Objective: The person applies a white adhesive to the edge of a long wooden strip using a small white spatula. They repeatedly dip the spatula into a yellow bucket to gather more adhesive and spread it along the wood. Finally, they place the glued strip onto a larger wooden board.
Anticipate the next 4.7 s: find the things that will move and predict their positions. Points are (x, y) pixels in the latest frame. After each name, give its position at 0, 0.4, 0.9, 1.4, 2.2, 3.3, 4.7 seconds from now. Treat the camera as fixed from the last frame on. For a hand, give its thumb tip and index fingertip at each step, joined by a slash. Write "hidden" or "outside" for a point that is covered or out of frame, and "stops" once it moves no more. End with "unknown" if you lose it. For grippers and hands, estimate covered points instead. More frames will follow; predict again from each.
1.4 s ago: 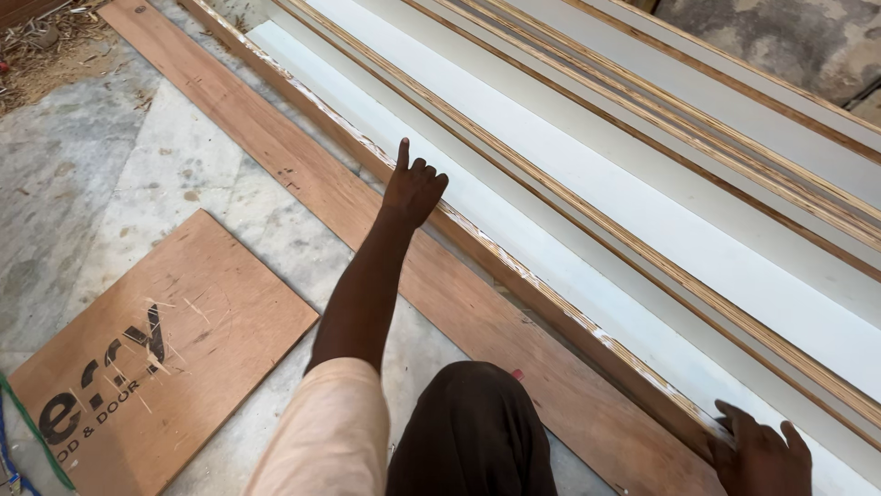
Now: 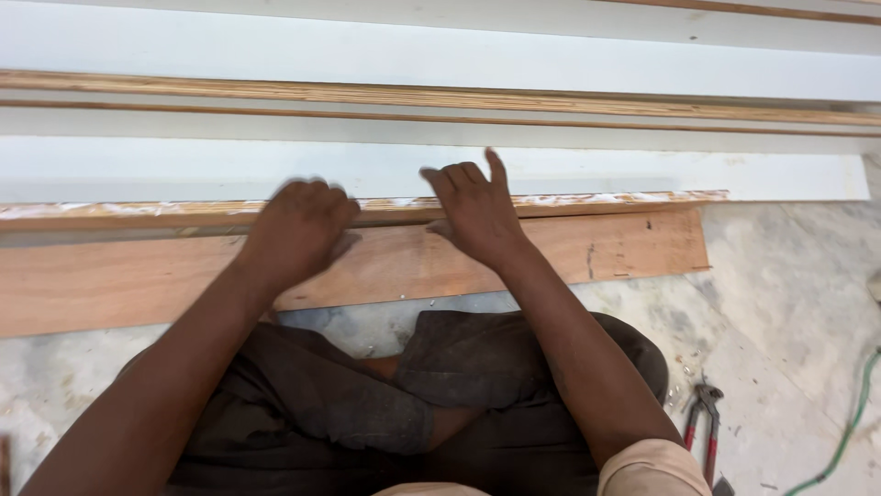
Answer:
long wooden strip with glued edge: (344, 214) (344, 214) (344, 214) (344, 214) (344, 214) (344, 214) (397, 189)
long plywood plank with nails: (344, 270) (371, 278) (376, 268) (372, 268) (364, 264) (375, 261) (406, 297)
left hand: (353, 244)/(349, 216) (353, 300)/(346, 276) (344, 281)/(335, 237) (357, 252)/(330, 226) (361, 223)/(329, 232) (371, 205)/(355, 201) (416, 232)/(409, 213)
right hand: (431, 231)/(429, 180) (395, 318)/(404, 292) (410, 299)/(413, 299) (414, 289)/(416, 289) (413, 252)/(427, 255) (401, 302)/(415, 300) (649, 220)/(672, 223)

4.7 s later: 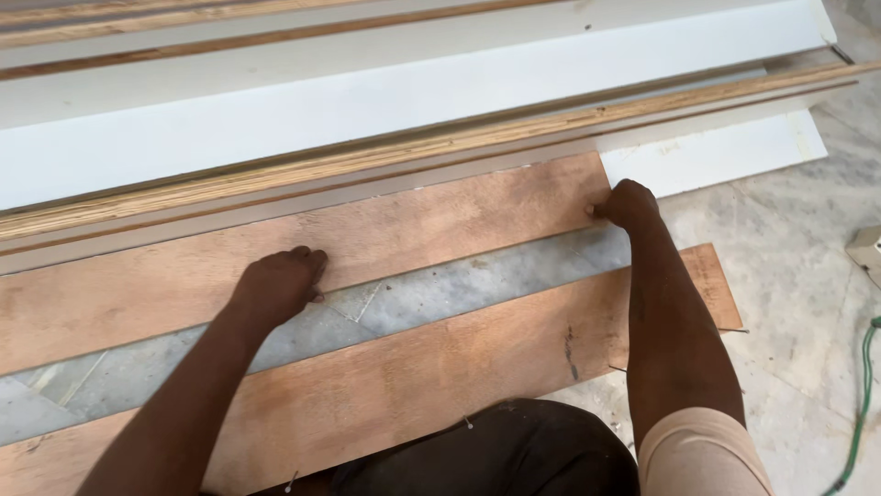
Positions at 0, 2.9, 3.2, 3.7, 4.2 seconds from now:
long wooden strip with glued edge: (289, 255) (189, 314) (260, 310) (252, 302) (237, 247)
long plywood plank with nails: (344, 402) (344, 402) (344, 402) (307, 388) (295, 388)
left hand: (321, 298)/(309, 278) (208, 307)/(208, 291) (249, 322)/(241, 292) (252, 307)/(245, 289) (233, 251)/(226, 233)
right hand: (589, 215)/(615, 213) (591, 229)/(604, 230) (638, 244)/(657, 234) (658, 261)/(706, 246) (665, 258)/(700, 248)

